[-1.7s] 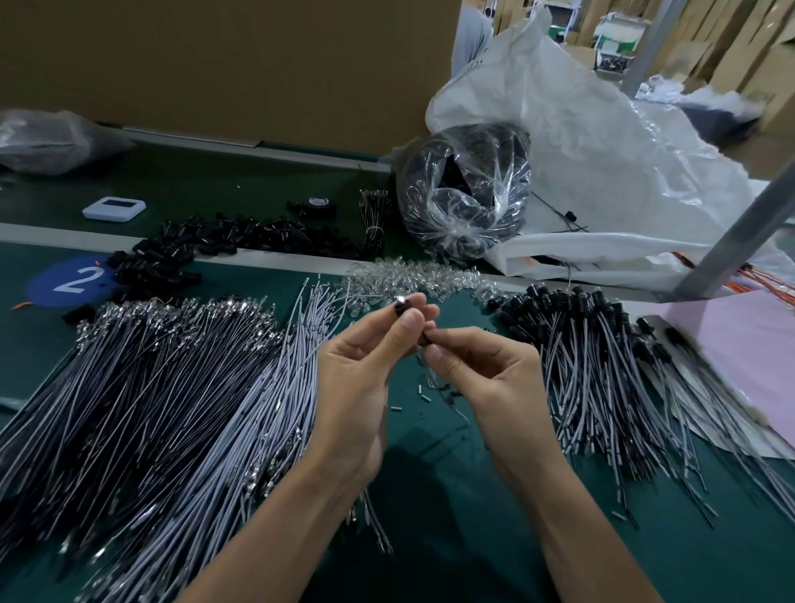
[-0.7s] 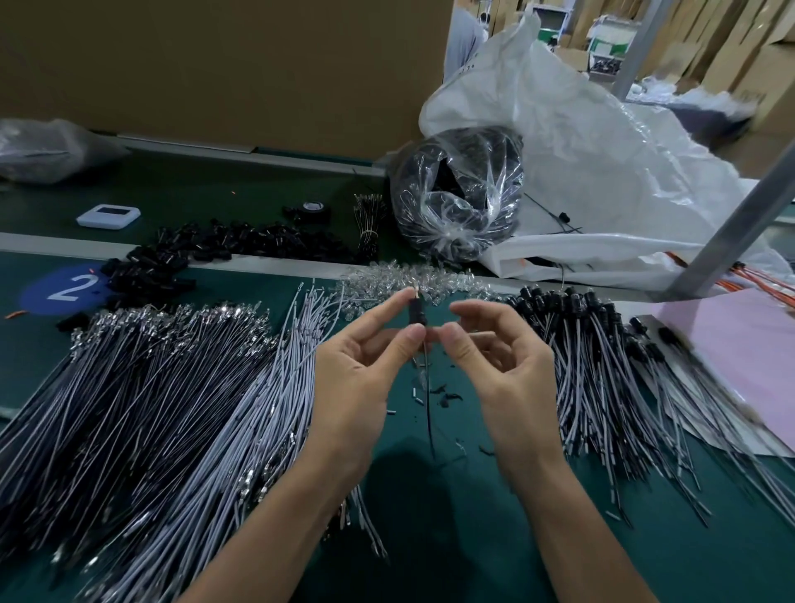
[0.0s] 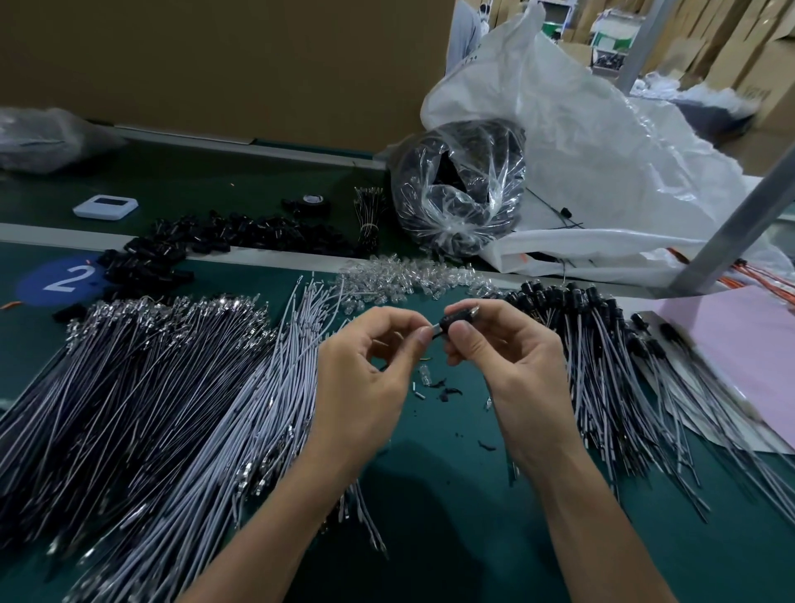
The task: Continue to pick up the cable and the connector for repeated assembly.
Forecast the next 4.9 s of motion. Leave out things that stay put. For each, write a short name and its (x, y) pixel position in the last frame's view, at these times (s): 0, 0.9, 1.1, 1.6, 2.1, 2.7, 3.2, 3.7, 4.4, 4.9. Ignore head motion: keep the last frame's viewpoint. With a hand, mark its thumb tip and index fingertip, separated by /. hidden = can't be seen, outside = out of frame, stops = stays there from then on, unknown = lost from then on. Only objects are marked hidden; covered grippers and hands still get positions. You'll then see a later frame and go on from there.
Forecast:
black socket connector with two wires: (457, 320) (448, 328) (445, 330) (448, 330) (445, 331) (441, 336) (444, 332) (437, 335) (446, 324) (433, 327)
left hand: (431, 325)/(434, 330) (422, 332)/(427, 328) (416, 335)/(425, 328) (424, 331)/(431, 337) (424, 331)/(430, 349) (424, 335)/(428, 352) (423, 326)/(430, 349) (419, 323)/(428, 356) (435, 332)/(452, 333) (440, 320)/(450, 305)
right hand: (450, 326)/(444, 315) (436, 334)/(435, 326) (432, 341)/(432, 329) (438, 337)/(437, 323) (432, 340)/(431, 329) (426, 345)/(426, 333) (433, 341)/(427, 326) (421, 345)/(417, 330) (440, 331)/(424, 320) (431, 336)/(411, 329)

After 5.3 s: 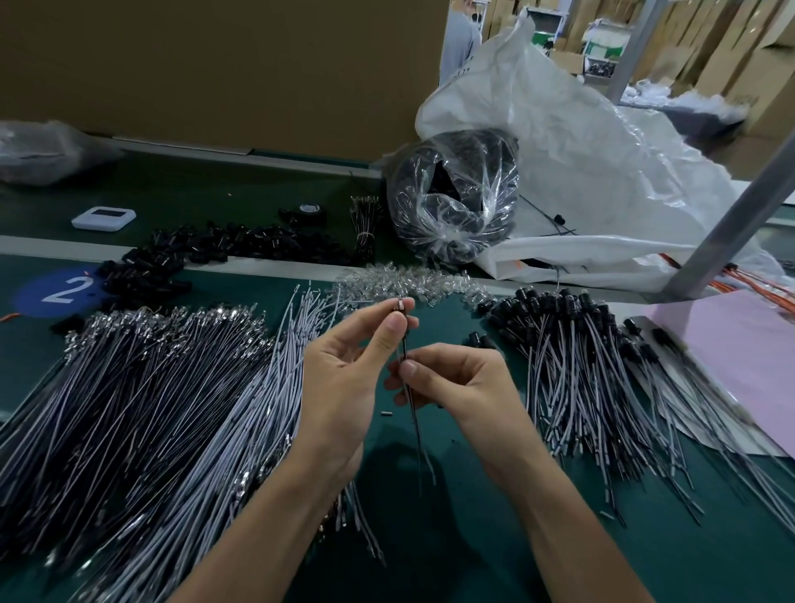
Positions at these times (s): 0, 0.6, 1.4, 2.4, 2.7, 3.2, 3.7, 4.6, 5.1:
black socket connector with two wires: (402, 329) (402, 338) (401, 343) (407, 346) (406, 349) (405, 347) (423, 333) stops
left hand: (407, 322)/(415, 303) (394, 312)/(395, 298) (399, 325)/(390, 296) (404, 330)/(402, 311) (405, 329)/(403, 311) (409, 326)/(408, 313) (446, 357)/(443, 324) (442, 348)/(441, 320) (453, 348)/(447, 313)
right hand: (400, 365)/(390, 366) (403, 361)/(399, 356) (403, 363)/(400, 356) (406, 364)/(403, 356) (405, 367)/(404, 362) (406, 360)/(400, 352) (424, 348)/(414, 344) (423, 339)/(412, 343) (430, 340)/(413, 356)

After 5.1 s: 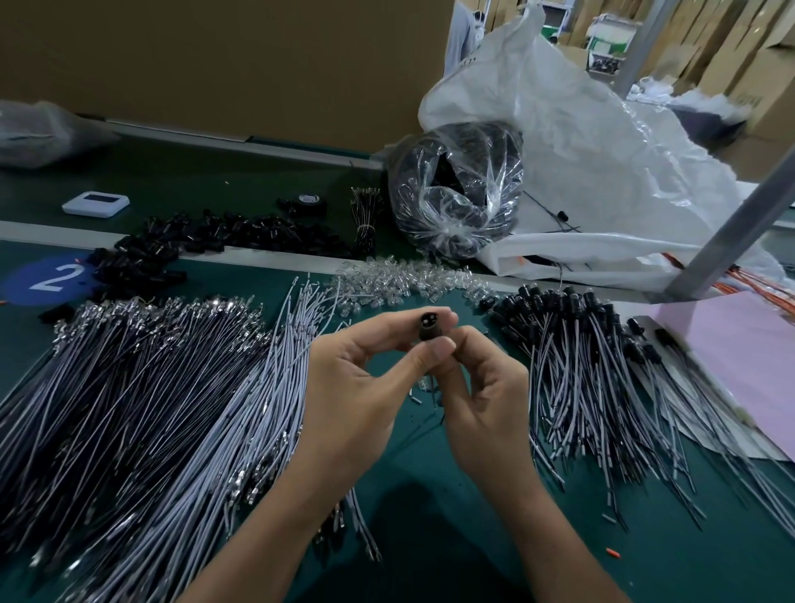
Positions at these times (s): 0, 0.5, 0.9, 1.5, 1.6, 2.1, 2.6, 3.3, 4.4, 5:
black socket connector with two wires: (430, 327) (435, 325) (437, 323) (421, 320) (425, 323) (430, 325) (428, 323) (433, 337) (397, 295) (394, 343)
left hand: (460, 347)/(454, 311) (457, 344)/(449, 300) (453, 343)/(457, 310) (442, 332)/(445, 305) (444, 334)/(446, 306) (445, 340)/(450, 306) (451, 346)/(441, 291) (451, 362)/(453, 328) (409, 311)/(416, 285) (409, 334)/(406, 324)
right hand: (435, 339)/(416, 354) (439, 335)/(419, 334) (437, 333)/(414, 333) (424, 344)/(412, 345) (424, 343)/(409, 343) (427, 342)/(404, 340) (424, 345)/(413, 341) (425, 346)/(407, 353) (415, 340)/(405, 328) (429, 292)/(433, 294)

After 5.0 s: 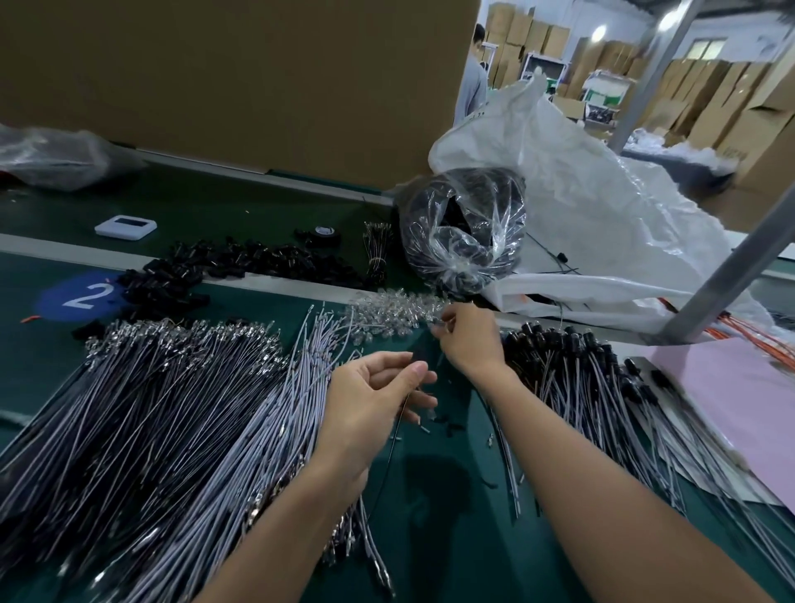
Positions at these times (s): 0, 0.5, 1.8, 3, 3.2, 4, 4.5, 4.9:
black socket connector with two wires: (407, 373) (434, 363) (455, 383) (466, 395) (468, 395) (722, 354) hidden hidden
small clear bulb: hidden (456, 336) (466, 373) (478, 389) (480, 390) hidden hidden hidden
left hand: (422, 365)/(419, 355) (440, 372)/(433, 361) (459, 392)/(460, 378) (467, 399)/(471, 383) (467, 399)/(477, 384) (426, 344)/(461, 363) (294, 300)/(330, 298) (324, 303)/(341, 298)
right hand: (437, 325)/(441, 326) (453, 335)/(457, 335) (463, 369)/(472, 382) (476, 394)/(474, 391) (479, 395)/(476, 393) (730, 326)/(703, 334) (440, 388)/(439, 400) (366, 425)/(381, 444)

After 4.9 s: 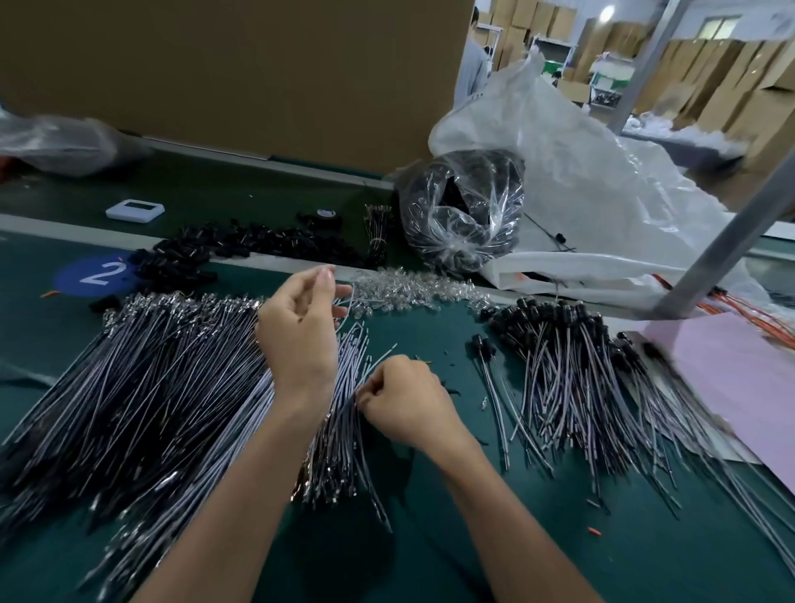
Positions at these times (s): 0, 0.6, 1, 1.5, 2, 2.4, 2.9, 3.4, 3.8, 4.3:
gray wire with metal terminal: hidden hidden (447, 340) (442, 341) (443, 339) (465, 332) (433, 346) (444, 342) (459, 334) (452, 335)
black wire with metal terminal: hidden hidden hidden (363, 338) (438, 354) (464, 332) (432, 348) (442, 343) (455, 337) (446, 338)
left hand: (323, 272)/(339, 267) (218, 368)/(204, 356) (202, 365)/(207, 345) (354, 353)/(370, 338) (430, 406)/(450, 413) (409, 297)/(420, 300) (329, 262)/(331, 263) (353, 247)/(355, 249) (371, 308)/(373, 292) (376, 315)/(388, 290)
right hand: (365, 390)/(379, 408) (368, 367)/(384, 384) (439, 316)/(433, 309) (440, 326)/(436, 331) (434, 325)/(429, 334) (459, 323)/(454, 322) (422, 340)/(417, 337) (433, 335)/(428, 335) (441, 322)/(440, 327) (430, 328)/(433, 328)

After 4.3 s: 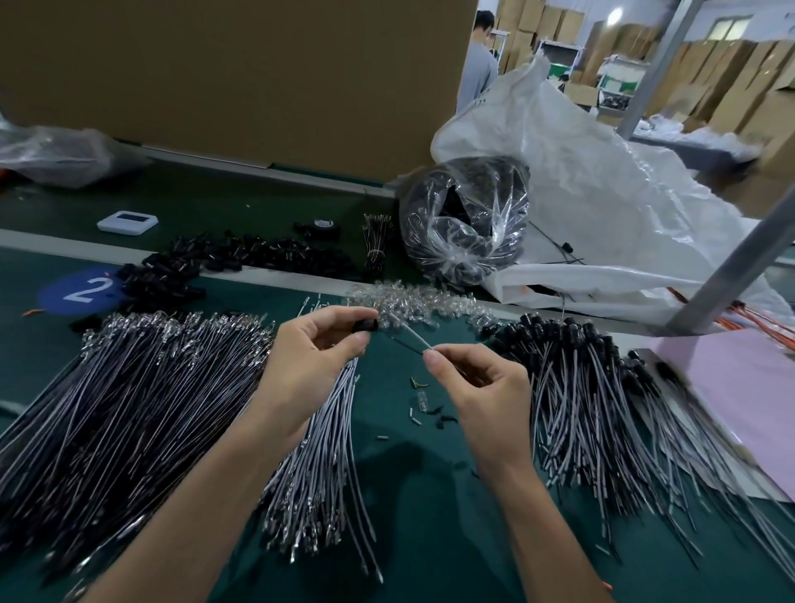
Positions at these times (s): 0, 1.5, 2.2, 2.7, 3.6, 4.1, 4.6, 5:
gray wire with metal terminal: (447, 362) (442, 367) (437, 368) (449, 359) (456, 353) (453, 356) (429, 368) (415, 368)
black wire with metal terminal: (441, 364) (433, 368) (431, 370) (437, 358) (442, 372) (444, 371) (430, 372) (415, 370)
black socket connector: (365, 326) (399, 358) (403, 363) (369, 339) (376, 344) (378, 345) (395, 357) (409, 366)
left hand: (367, 338)/(379, 312) (400, 371)/(406, 345) (406, 379)/(412, 350) (373, 354)/(373, 324) (381, 358)/(380, 328) (382, 359)/(380, 328) (397, 371)/(400, 340) (402, 359)/(408, 352)
right hand: (425, 353)/(426, 354) (421, 355)/(419, 361) (418, 354)/(418, 347) (437, 360)/(438, 352) (446, 353)/(446, 347) (442, 355)/(442, 352) (422, 367)/(422, 363) (401, 378)/(403, 351)

